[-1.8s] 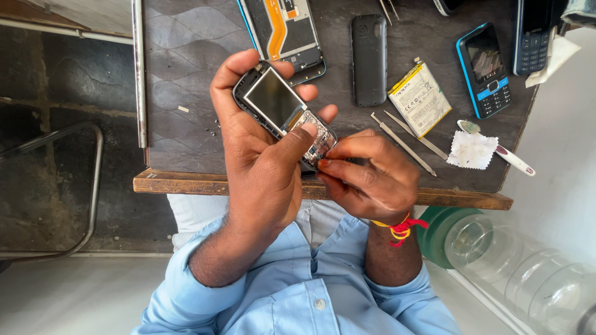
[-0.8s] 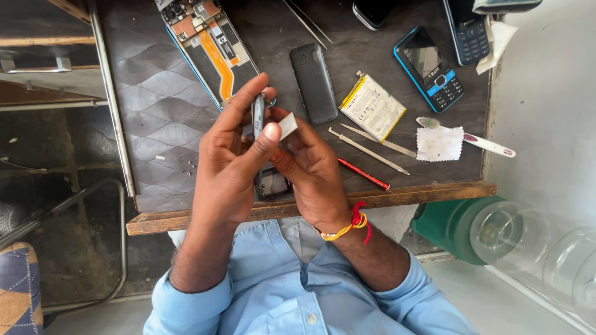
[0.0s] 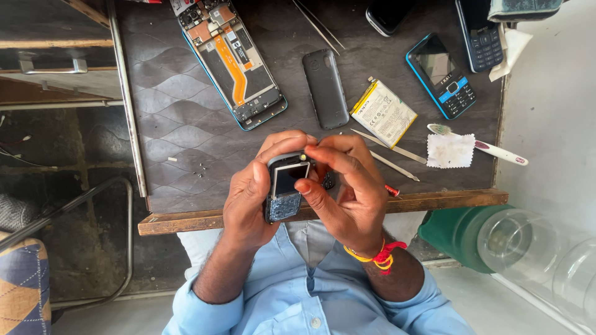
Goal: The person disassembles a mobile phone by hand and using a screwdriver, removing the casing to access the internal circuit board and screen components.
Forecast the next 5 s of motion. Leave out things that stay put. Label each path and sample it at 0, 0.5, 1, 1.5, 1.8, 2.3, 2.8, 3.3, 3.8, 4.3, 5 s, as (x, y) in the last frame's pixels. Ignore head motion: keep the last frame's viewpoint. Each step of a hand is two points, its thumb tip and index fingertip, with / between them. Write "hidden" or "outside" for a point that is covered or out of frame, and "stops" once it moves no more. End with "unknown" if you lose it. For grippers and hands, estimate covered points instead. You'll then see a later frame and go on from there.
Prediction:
phone circuit board with screen: (288, 191) (291, 188) (301, 184) (301, 183) (299, 183) (301, 184) (290, 183) (281, 181) (291, 184) (286, 187) (292, 191)
grey phone housing frame: (286, 187) (289, 185) (298, 182) (298, 181) (296, 181) (299, 182) (289, 178) (278, 176) (290, 181) (285, 182) (292, 186)
metal pry tool: (387, 162) (387, 162) (387, 162) (387, 162) (387, 162) (387, 162) (376, 157) (364, 152) (420, 153) (337, 110) (312, 77)
left hand: (253, 165)/(302, 144) (273, 168)/(312, 147) (290, 165)/(321, 149) (291, 163)/(319, 145) (284, 161)/(314, 139) (291, 163)/(317, 141) (260, 147)/(293, 125) (245, 145)/(287, 130) (262, 150)/(307, 134) (261, 150)/(312, 134) (274, 154)/(320, 146)
right hand: (299, 186)/(312, 152) (297, 185)/(308, 157) (295, 184)/(316, 155) (292, 188)/(315, 153) (294, 189)/(306, 153) (294, 191)/(312, 156) (328, 161)/(337, 134) (365, 160)/(370, 152) (444, 153)/(430, 137) (338, 117)/(358, 97) (317, 82)/(325, 56)

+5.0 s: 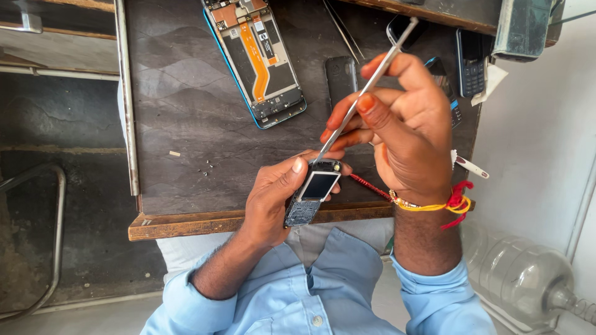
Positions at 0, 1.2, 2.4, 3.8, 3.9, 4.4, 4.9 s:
phone circuit board with screen: (310, 198) (290, 186) (289, 181) (280, 170) stops
grey phone housing frame: (310, 194) (290, 181) (288, 176) (279, 166) stops
metal pry tool: (365, 91) (387, 172) (342, 159) (399, 144) (391, 146) (349, 156) (349, 156)
left hand: (298, 160)/(337, 155) (254, 141)/(296, 129) (256, 140)/(294, 125) (240, 135)/(277, 119) (237, 135)/(275, 119) (238, 138)/(275, 119) (241, 140)/(275, 122)
right hand: (367, 96)/(369, 70) (384, 175)/(405, 154) (349, 153)/(354, 138) (395, 142)/(405, 133) (377, 144)/(382, 138) (304, 217)/(307, 208) (293, 217)/(286, 213)

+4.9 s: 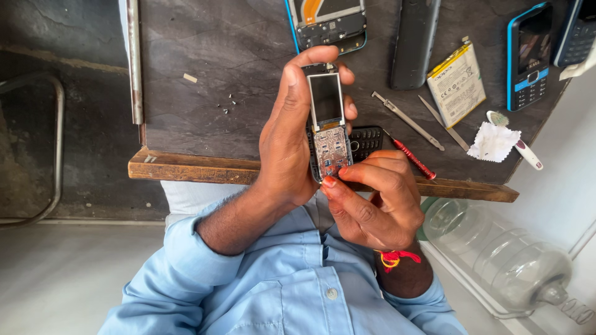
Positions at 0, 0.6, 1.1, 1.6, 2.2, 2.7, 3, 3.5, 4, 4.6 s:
phone circuit board with screen: (329, 126) (325, 124) (325, 123) (323, 119) (331, 122) (358, 110) (377, 108) (361, 103) stops
grey phone housing frame: (325, 123) (320, 122) (320, 120) (318, 117) (317, 119) (324, 116) (328, 116) (315, 112) stops
left hand: (285, 74)/(330, 56) (280, 75)/(324, 57) (281, 74)/(325, 55) (279, 73)/(321, 52) (295, 86)/(317, 55) (331, 91)/(328, 45) (319, 92)/(325, 40) (370, 122)/(337, 74) (369, 114)/(338, 70) (370, 114)/(335, 74)
right hand: (328, 184)/(326, 181) (323, 182)/(324, 188) (317, 184)/(315, 186) (335, 183)/(344, 181) (332, 173)/(356, 148) (380, 155)/(392, 142) (387, 155)/(405, 145) (406, 152)/(421, 133) (403, 147)/(402, 117) (398, 160)/(406, 123)

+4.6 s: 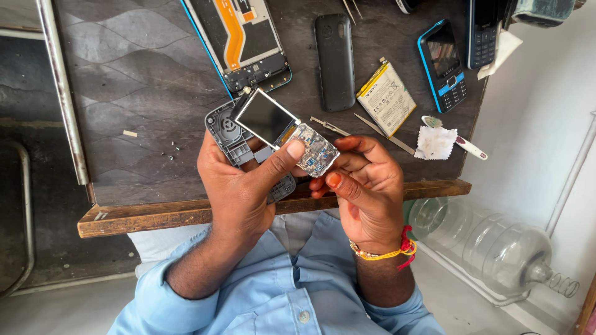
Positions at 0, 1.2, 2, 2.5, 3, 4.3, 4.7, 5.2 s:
phone circuit board with screen: (286, 133) (278, 135) (277, 136) (271, 138) (238, 128) (282, 140) (291, 139) (292, 130)
grey phone housing frame: (249, 152) (244, 158) (239, 160) (227, 161) (202, 157) (241, 176) (246, 175) (245, 167)
left hand: (295, 144)/(259, 114) (286, 145)/(249, 105) (288, 150)/(238, 107) (282, 153)/(224, 115) (249, 139)/(192, 101) (289, 160)/(241, 108) (296, 159)/(246, 107) (294, 152)/(242, 101)
right hand: (335, 177)/(339, 143) (313, 190)/(320, 176) (320, 190)/(319, 173) (319, 183)/(319, 171) (312, 48)/(315, 39) (333, 194)/(338, 195) (332, 189)/(344, 192) (340, 182)/(348, 175)

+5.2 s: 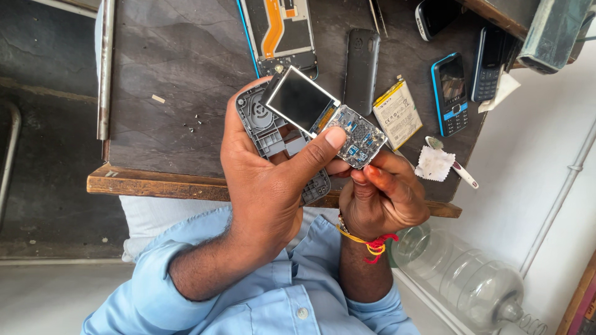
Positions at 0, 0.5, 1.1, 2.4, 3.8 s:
phone circuit board with screen: (326, 117) (318, 118) (315, 116) stops
grey phone housing frame: (281, 143) (276, 143) (274, 141) (268, 136) (269, 138)
left hand: (333, 133)/(287, 82) (326, 131)/(279, 82) (325, 130)/(276, 82) (322, 125)/(271, 90) (323, 129)/(267, 93)
right hand: (359, 175)/(368, 169) (358, 174)/(366, 169) (352, 179)/(364, 164) (349, 162)/(380, 149) (349, 156)/(379, 154)

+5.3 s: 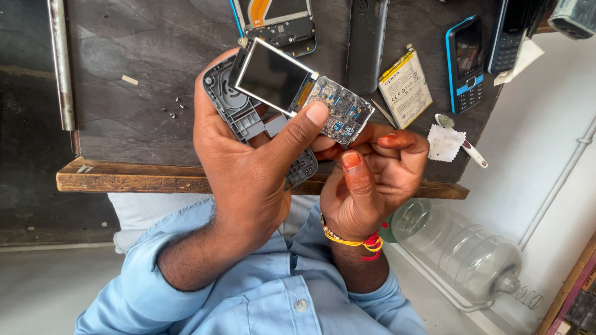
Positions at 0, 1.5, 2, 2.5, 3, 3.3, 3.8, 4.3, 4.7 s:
phone circuit board with screen: (304, 93) (314, 109) (306, 114) (290, 126) (289, 124) (286, 124) (282, 125) (280, 122) (282, 119)
grey phone housing frame: (257, 122) (271, 122) (272, 118) (277, 120) (277, 119) (275, 119) (275, 122) (274, 119) (277, 117)
left hand: (316, 107)/(262, 62) (328, 123)/(284, 66) (213, 82)/(268, 50) (209, 88)/(268, 42) (213, 88)/(265, 50) (217, 91)/(267, 51) (218, 85)/(269, 55) (218, 84)/(262, 54) (220, 86)/(258, 52)
right hand: (355, 155)/(385, 142) (374, 129)/(368, 112) (346, 141)/(350, 129) (326, 153)/(335, 140) (324, 150)/(333, 140) (318, 150)/(326, 140) (311, 155)/(314, 143) (303, 171)/(317, 156) (309, 168)/(318, 158)

